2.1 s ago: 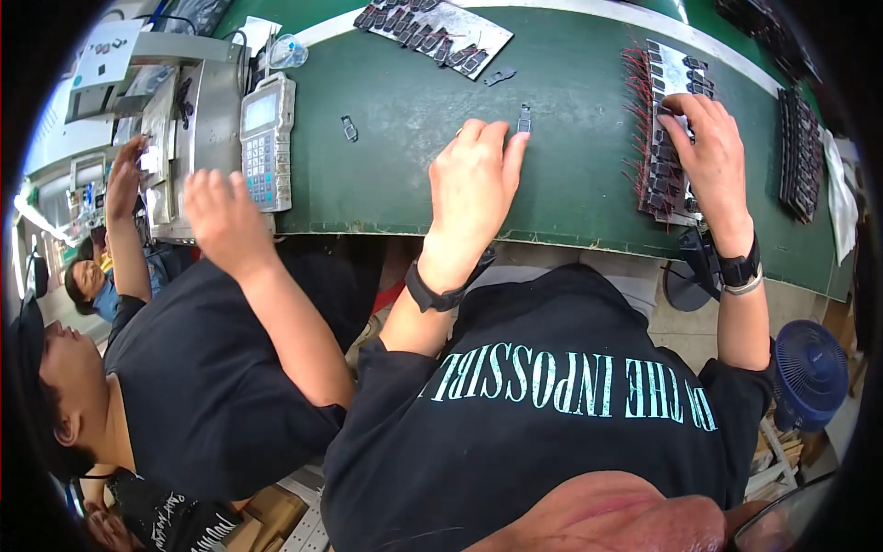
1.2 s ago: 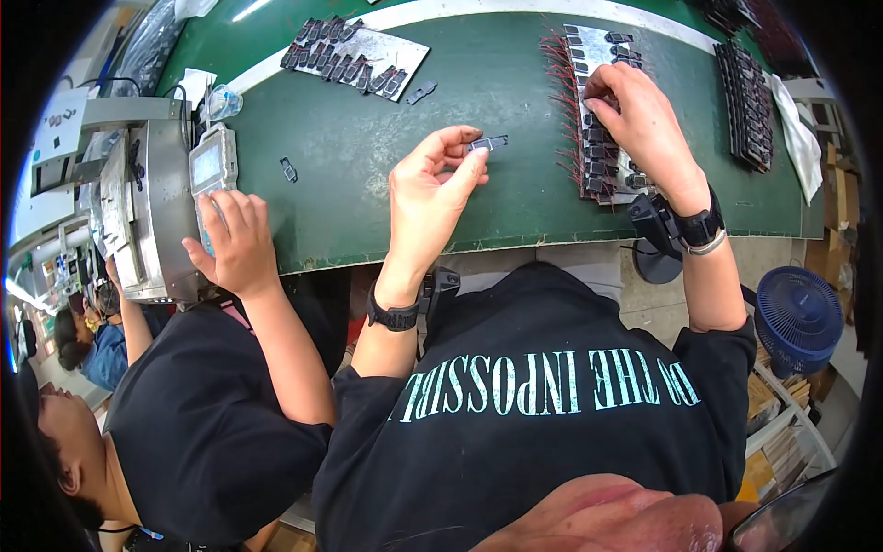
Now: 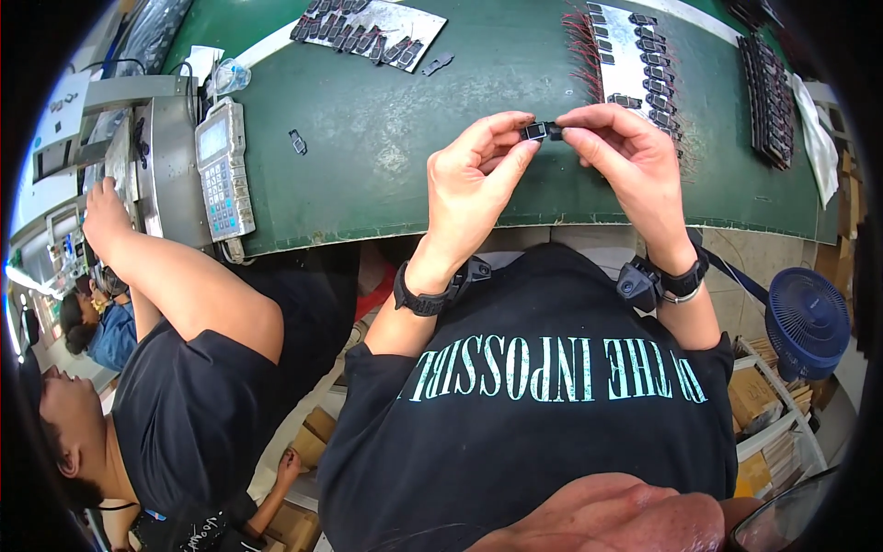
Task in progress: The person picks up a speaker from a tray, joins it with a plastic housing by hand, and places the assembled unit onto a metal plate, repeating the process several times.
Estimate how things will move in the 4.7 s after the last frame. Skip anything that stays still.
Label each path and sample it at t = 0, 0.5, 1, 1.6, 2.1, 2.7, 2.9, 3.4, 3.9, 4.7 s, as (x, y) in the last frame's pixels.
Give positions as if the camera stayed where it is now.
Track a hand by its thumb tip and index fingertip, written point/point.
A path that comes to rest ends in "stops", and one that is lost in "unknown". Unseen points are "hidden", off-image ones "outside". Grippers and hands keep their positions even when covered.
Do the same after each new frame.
black plastic housing: (538, 131) (541, 143) (547, 149) (554, 136) (529, 143) (525, 146) (525, 146) (525, 146) (525, 146) (543, 142)
small wired speaker: (556, 132) (547, 144) (550, 149) (558, 137) (581, 127) (564, 144) (560, 149) (571, 159) (591, 147) (547, 145)
right hand: (572, 135)/(563, 123) (561, 140)/(556, 131) (564, 149)/(555, 136) (572, 149)/(571, 127) (587, 137)/(584, 120) (576, 150)/(574, 134) (573, 157)/(571, 140) (579, 163)/(572, 155) (602, 150)/(595, 131) (562, 149)/(559, 136)

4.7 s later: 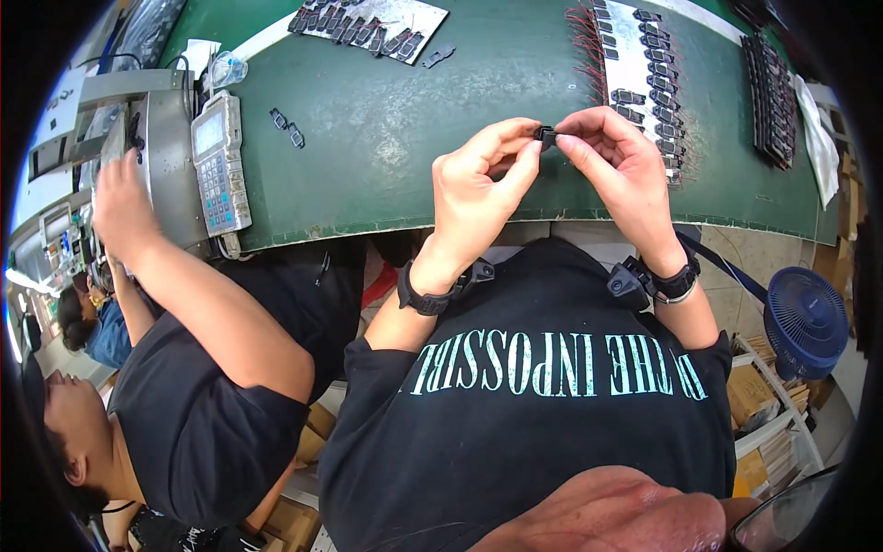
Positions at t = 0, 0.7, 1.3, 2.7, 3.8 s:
black plastic housing: (545, 135) (552, 135) (552, 152) stops
right hand: (564, 143)/(561, 130) (574, 145)/(574, 132) (567, 149)/(568, 139) (570, 156)/(567, 138) (574, 163)/(565, 145)

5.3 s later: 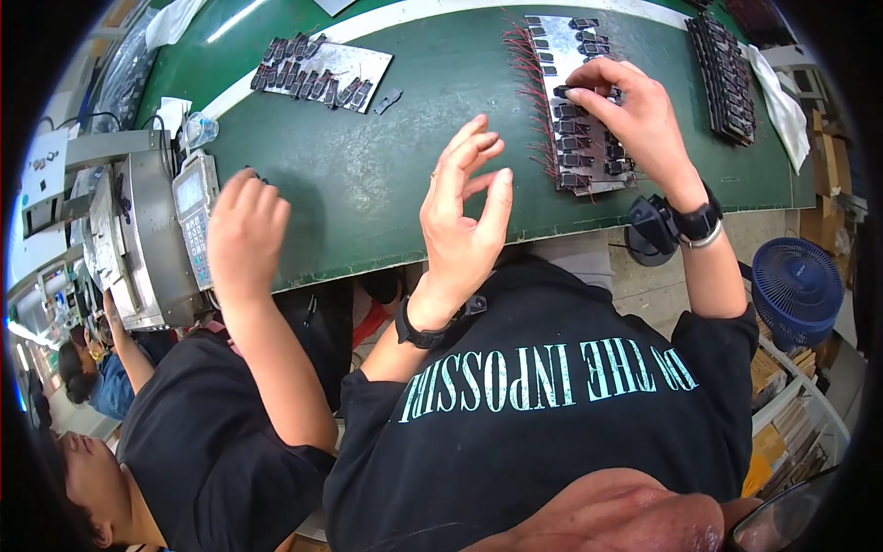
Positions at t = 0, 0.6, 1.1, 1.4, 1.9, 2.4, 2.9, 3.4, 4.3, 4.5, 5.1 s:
black plastic housing: hidden (300, 182) (301, 178) (309, 174) (442, 118) (489, 113) (492, 121) (498, 130) (509, 140) (510, 139) (569, 82)
small wired speaker: (549, 70) (549, 70) hidden hidden hidden (568, 56) (501, 126) (503, 133) (510, 141) (511, 140) (566, 83)
left hand: (505, 174)/(497, 143) (464, 184)/(468, 161) (315, 183)/(309, 178) (318, 186)/(305, 181) (437, 133)/(427, 116) (485, 136)/(475, 107) (495, 143)/(484, 114) (497, 151)/(488, 122) (506, 155)/(499, 133) (505, 149)/(499, 131) (488, 147)/(476, 116)
right hand: (583, 93)/(580, 82) (594, 97)/(579, 86) (597, 60)/(582, 48) (588, 65)/(580, 54) (570, 75)/(566, 64) (576, 79)/(564, 56) (519, 121)/(509, 109) (518, 129)/(513, 119) (522, 138)/(507, 109) (519, 145)/(506, 113) (584, 84)/(582, 75)

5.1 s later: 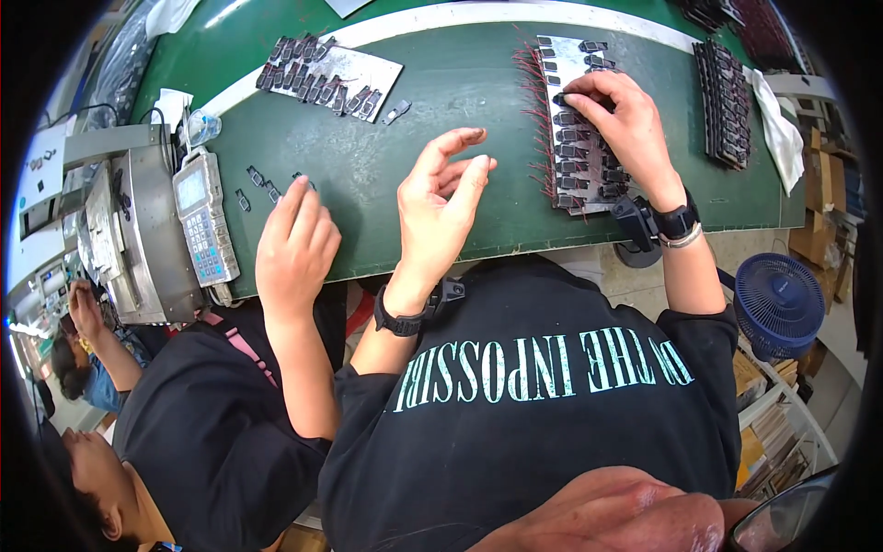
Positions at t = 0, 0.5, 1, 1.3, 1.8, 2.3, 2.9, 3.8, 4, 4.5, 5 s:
black plastic housing: hidden (303, 183) (303, 183) (320, 171) (476, 136) (492, 130) (495, 142) (507, 152) (508, 151) (565, 82) hidden
small wired speaker: (553, 80) hidden hidden hidden (541, 132) (527, 136) (501, 144) (508, 151) (508, 152) (562, 82) hidden
left hand: (484, 163)/(473, 132) (442, 169)/(446, 156) (323, 186)/(307, 184) (332, 179)/(315, 179) (467, 155)/(454, 134) (486, 149)/(474, 131) (490, 153)/(485, 138) (501, 159)/(498, 144) (501, 163)/(495, 148) (500, 170)/(498, 149) (474, 161)/(474, 150)
right hand: (579, 102)/(578, 92) (572, 84)/(569, 72) (570, 79)/(566, 63) (591, 86)/(582, 65) (549, 130)/(534, 120) (540, 131)/(531, 118) (514, 146)/(511, 134) (511, 149)/(505, 133) (517, 155)/(511, 132) (580, 82)/(575, 73) (573, 63)/(572, 53)

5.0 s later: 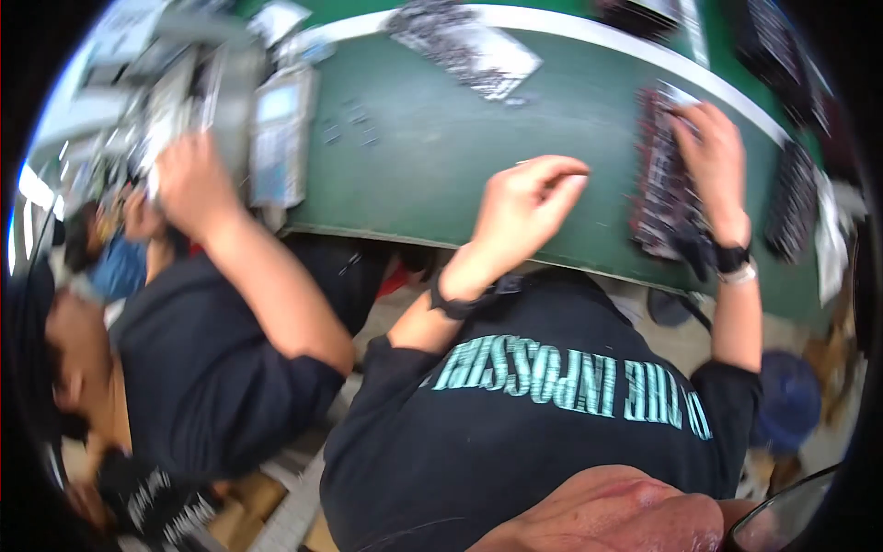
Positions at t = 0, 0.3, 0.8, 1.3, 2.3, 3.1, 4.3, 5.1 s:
black plastic housing: (367, 132) (391, 131) (435, 131) (604, 178) (603, 190) (674, 132) hidden hidden
black plastic housing: hidden hidden hidden hidden (391, 158) (391, 158) (383, 166) (569, 171)
small wired speaker: hidden hidden hidden (618, 187) (610, 195) (676, 133) hidden hidden
small wired speaker: (674, 108) (674, 108) (674, 108) (674, 108) (674, 108) (674, 108) hidden (639, 178)
left hand: (570, 178)/(572, 168) (404, 131)/(395, 133) (438, 146)/(423, 137) (594, 190)/(599, 166) (592, 200)/(595, 180) (589, 206)/(597, 189) (389, 162)/(378, 162) (558, 182)/(559, 151)
right hand: (679, 122)/(681, 113) (681, 124)/(684, 111) (694, 185)/(688, 170) (623, 186)/(620, 174) (612, 194)/(607, 173) (685, 136)/(684, 126) (672, 117)/(670, 99) (653, 178)/(648, 159)

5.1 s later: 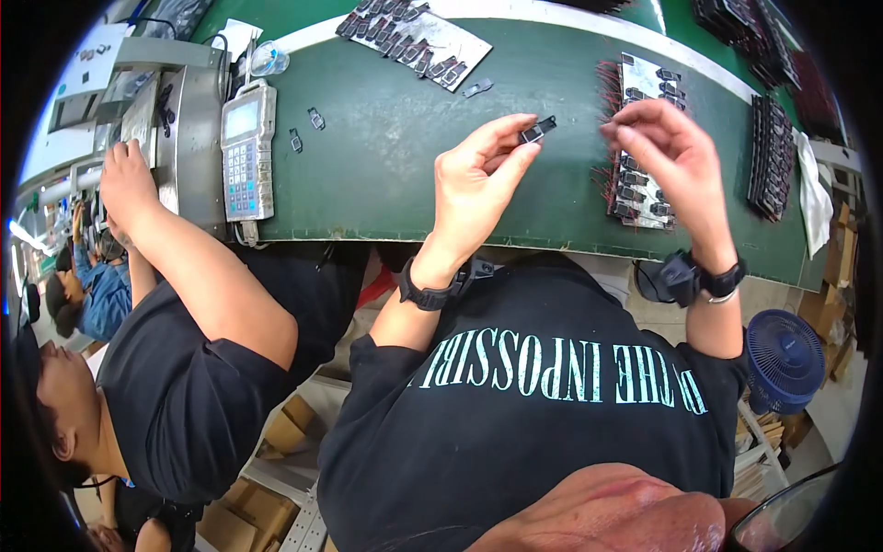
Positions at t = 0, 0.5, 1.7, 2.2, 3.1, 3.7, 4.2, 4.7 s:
black plastic housing: (538, 130) (555, 145) (559, 169) (565, 171) hidden hidden hidden hidden
black plastic housing: hidden hidden (348, 135) (348, 135) (348, 135) (348, 135) (458, 105) (596, 231)
small wired speaker: (610, 130) (567, 149) (559, 169) (562, 173) hidden hidden hidden hidden
small wired speaker: (628, 59) (628, 59) (628, 59) (628, 59) hidden hidden (637, 114) (562, 143)
left hand: (529, 149)/(526, 118) (544, 165)/(545, 130) (556, 182)/(551, 161) (555, 182)/(556, 167) (501, 167)/(506, 154) (364, 138)/(351, 135) (451, 126)/(440, 104) (543, 157)/(544, 145)
right hand: (624, 130)/(616, 112) (580, 156)/(576, 140) (568, 171)/(566, 156) (572, 179)/(570, 155) (635, 60)/(633, 48) (641, 51)/(637, 41) (649, 111)/(635, 100) (577, 145)/(575, 134)

